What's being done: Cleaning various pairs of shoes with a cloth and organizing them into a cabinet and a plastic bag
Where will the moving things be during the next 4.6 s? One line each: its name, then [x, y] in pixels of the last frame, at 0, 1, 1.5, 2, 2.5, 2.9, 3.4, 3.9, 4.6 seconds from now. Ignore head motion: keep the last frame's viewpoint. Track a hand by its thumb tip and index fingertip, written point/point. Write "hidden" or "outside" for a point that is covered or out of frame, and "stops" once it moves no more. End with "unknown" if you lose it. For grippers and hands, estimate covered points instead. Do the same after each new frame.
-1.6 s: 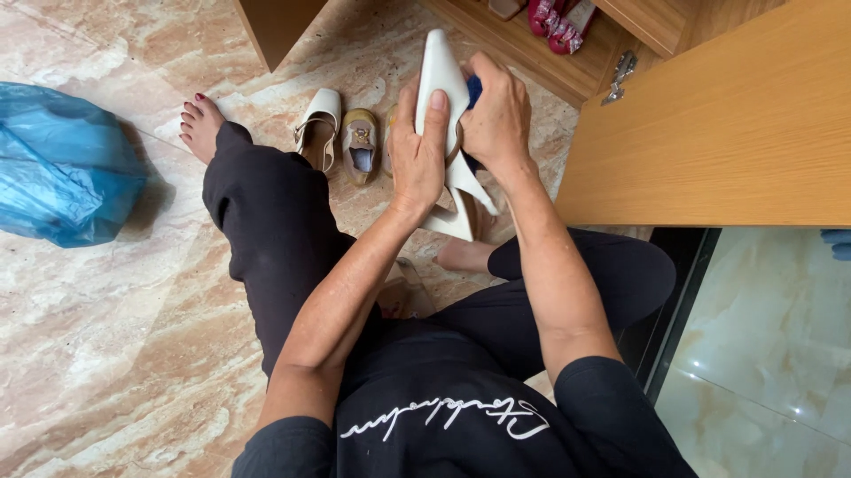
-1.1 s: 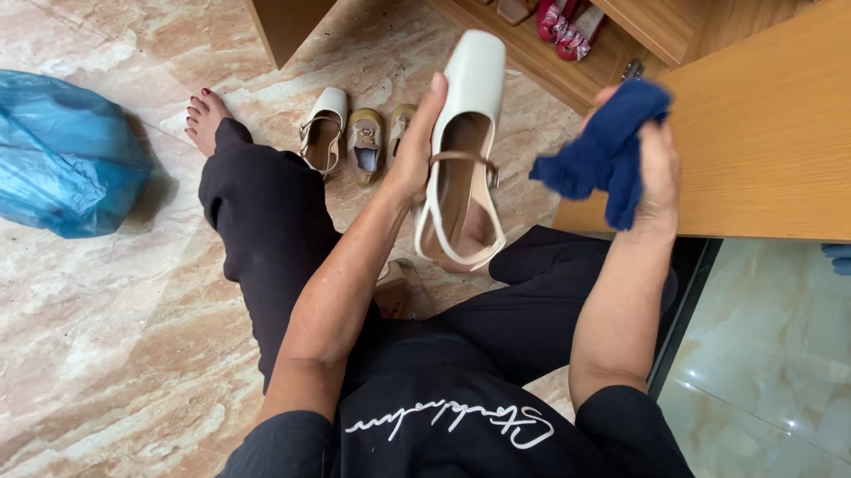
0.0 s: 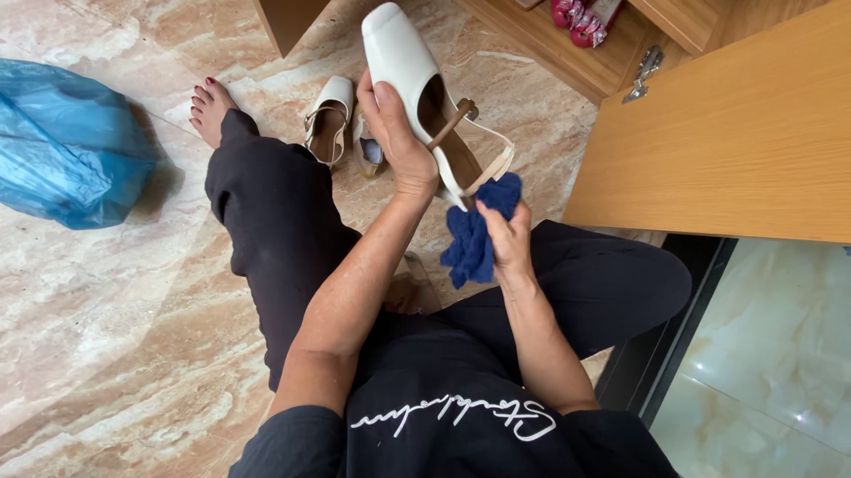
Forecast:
white slingback shoe: [423, 104] [452, 141] [479, 170] [471, 144] [459, 149] [437, 140] stops
dark blue cloth: [479, 231] [471, 226] [496, 219] [487, 175] [479, 179] [490, 142] [446, 169] [453, 157] [443, 148]
blue plastic bag: [72, 143] [72, 143] [72, 143] [72, 143] [72, 143] [72, 143] [72, 143] [98, 179] [187, 140]
left hand: [375, 90]/[383, 67] [415, 91]/[465, 101] [465, 128]/[482, 134] [481, 214]/[477, 203] [461, 200]/[457, 196] [479, 170]/[466, 150] [131, 238]/[124, 234] [89, 211]/[105, 242] [218, 164]/[203, 150]
right hand: [483, 204]/[487, 191] [468, 214]/[472, 197] [489, 194]/[483, 194] [480, 162]/[482, 165] [471, 162]/[487, 158] [491, 148]/[489, 141] [437, 147]/[439, 136] [439, 160]/[443, 147] [432, 164]/[435, 149]

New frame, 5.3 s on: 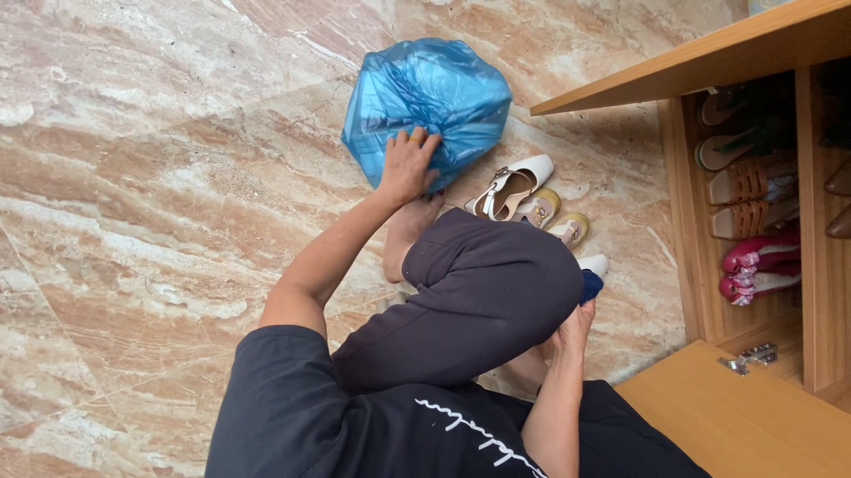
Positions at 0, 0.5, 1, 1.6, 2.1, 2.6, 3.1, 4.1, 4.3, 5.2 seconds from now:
dark blue cloth: [589, 284] [590, 283] [481, 187] [452, 139] [451, 139] [456, 141] [471, 150] [484, 125] [458, 132] [493, 160]
blue plastic bag: [428, 114] [429, 126] [443, 124] [431, 73] [430, 73] [428, 68] [428, 69] [434, 81] [427, 74] [443, 97]
left hand: [434, 167]/[436, 140] [463, 116]/[453, 112] [484, 100]/[472, 106] [448, 92]/[457, 53] [444, 68]/[424, 80] [442, 97]/[449, 73] [426, 107]/[431, 96] [423, 138]/[428, 128] [428, 138]/[433, 128] [377, 71]/[374, 72]
right hand: [566, 281]/[576, 269] [571, 279]/[580, 270] [472, 185]/[493, 151] [452, 138]/[460, 117] [453, 141]/[458, 116] [460, 142]/[465, 118] [463, 130]/[471, 121] [483, 105]/[484, 96] [450, 113]/[448, 92] [491, 141]/[500, 131]

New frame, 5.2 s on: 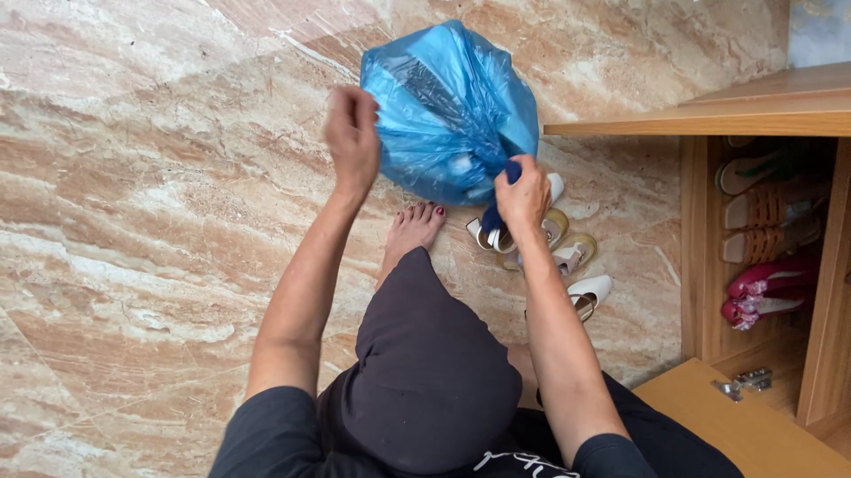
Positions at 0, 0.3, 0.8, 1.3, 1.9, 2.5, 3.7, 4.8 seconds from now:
dark blue cloth: [501, 193] [456, 225] [540, 231] [450, 192] [482, 216] [576, 295] [558, 389] [483, 276]
blue plastic bag: [449, 113] [437, 115] [430, 123] [431, 110] [430, 116] [438, 122] [466, 125] [466, 125]
white sneaker: hidden hidden [412, 141] [412, 141] [432, 152] [496, 224] outside [556, 264]
left hand: [382, 105]/[377, 102] [418, 159]/[428, 142] [310, 122]/[311, 124] [370, 168]/[379, 155] [393, 209]/[390, 158] [362, 205]/[367, 152] [647, 320]/[656, 314] [561, 98]/[554, 52]
right hand: [501, 172]/[510, 160] [455, 200]/[463, 180] [532, 206]/[548, 195] [441, 166]/[439, 148] [460, 199]/[478, 155] [554, 259]/[556, 260] [589, 385]/[592, 369] [502, 254]/[493, 245]

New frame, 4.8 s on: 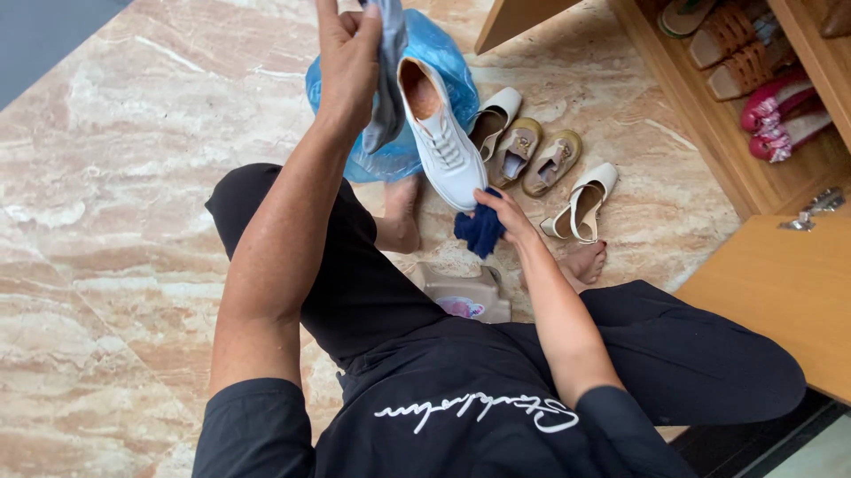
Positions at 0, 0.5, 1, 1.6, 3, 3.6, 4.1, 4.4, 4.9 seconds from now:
dark blue cloth: [479, 226] [492, 224] [489, 250] stops
white sneaker: [441, 133] [426, 129] [426, 129] [452, 165] [703, 124] outside outside outside outside
light blue cloth: [386, 73] [412, 80] [505, 179] [499, 201] [605, 252] [675, 151] [677, 152] outside [539, 191]
left hand: [374, 8]/outside [422, 60]/[412, 18] [471, 144]/[463, 134] [435, 122]/[432, 126] outside/[575, 0] [677, 112]/[697, 131] [668, 90]/[707, 119] [683, 74]/[721, 95] outside
right hand: [478, 192]/[472, 191] [478, 193]/[490, 185] [509, 165]/[510, 154] [498, 219]/[509, 184] [617, 254]/[624, 240] [685, 171]/[709, 145] [662, 171]/[705, 152] outside [547, 185]/[552, 167]

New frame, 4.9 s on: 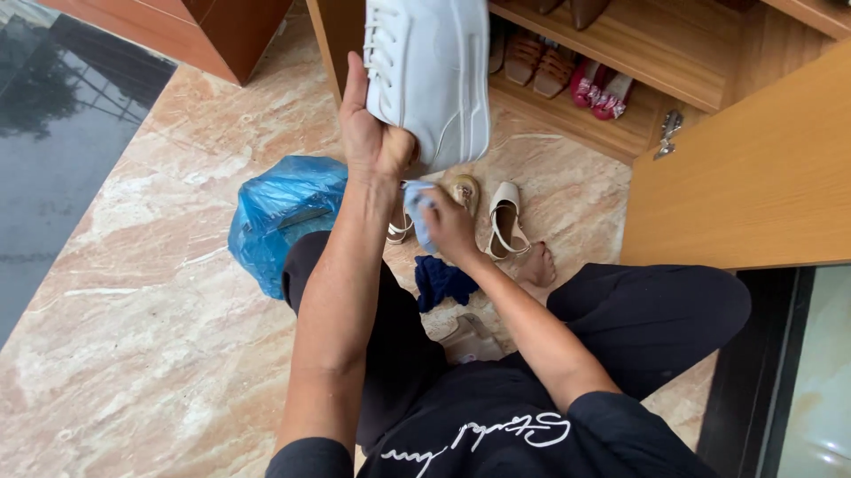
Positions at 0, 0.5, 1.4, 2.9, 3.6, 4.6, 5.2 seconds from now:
white sneaker: [428, 77] [512, 130] [480, 179] [472, 184] [562, 197] [506, 153] [466, 211]
light blue cloth: [422, 212] [450, 183] [516, 115] [525, 129] [641, 84] [519, 177] [528, 190]
left hand: [353, 56]/[397, 36] [439, 92]/[464, 91] [462, 228]/[460, 229] [423, 145]/[450, 159] [519, 205]/[522, 203] [480, 201]/[488, 184] [438, 191]/[464, 193]
right hand: [423, 204]/[420, 189] [521, 130]/[479, 120] [511, 124]/[508, 111] [569, 128]/[529, 129] [688, 99]/[637, 91] [523, 202]/[521, 181] [526, 186]/[525, 177]

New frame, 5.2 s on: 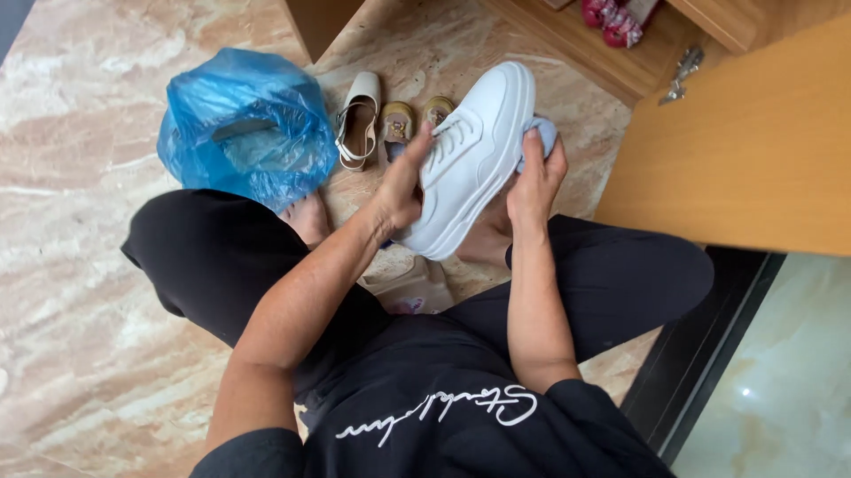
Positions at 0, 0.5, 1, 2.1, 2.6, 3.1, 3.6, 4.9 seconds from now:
white sneaker: [468, 159] [433, 141] [421, 146] [433, 114] [408, 106] [428, 112] [404, 123] [431, 164]
light blue cloth: [539, 138] [420, 178] [408, 167] [445, 134] [439, 161] [421, 231] [433, 204] [492, 111]
left hand: [438, 134]/[467, 137] [452, 194]/[452, 166] [450, 198]/[457, 172] [408, 147]/[432, 131] [345, 124]/[412, 101] [369, 127]/[421, 112] [352, 133]/[400, 110] [470, 211]/[475, 195]
right hand: [537, 133]/[536, 122] [439, 184]/[427, 156] [435, 169]/[408, 145] [463, 136]/[457, 105] [456, 167]/[444, 133] [429, 235]/[415, 209] [439, 210]/[421, 183] [487, 120]/[493, 101]

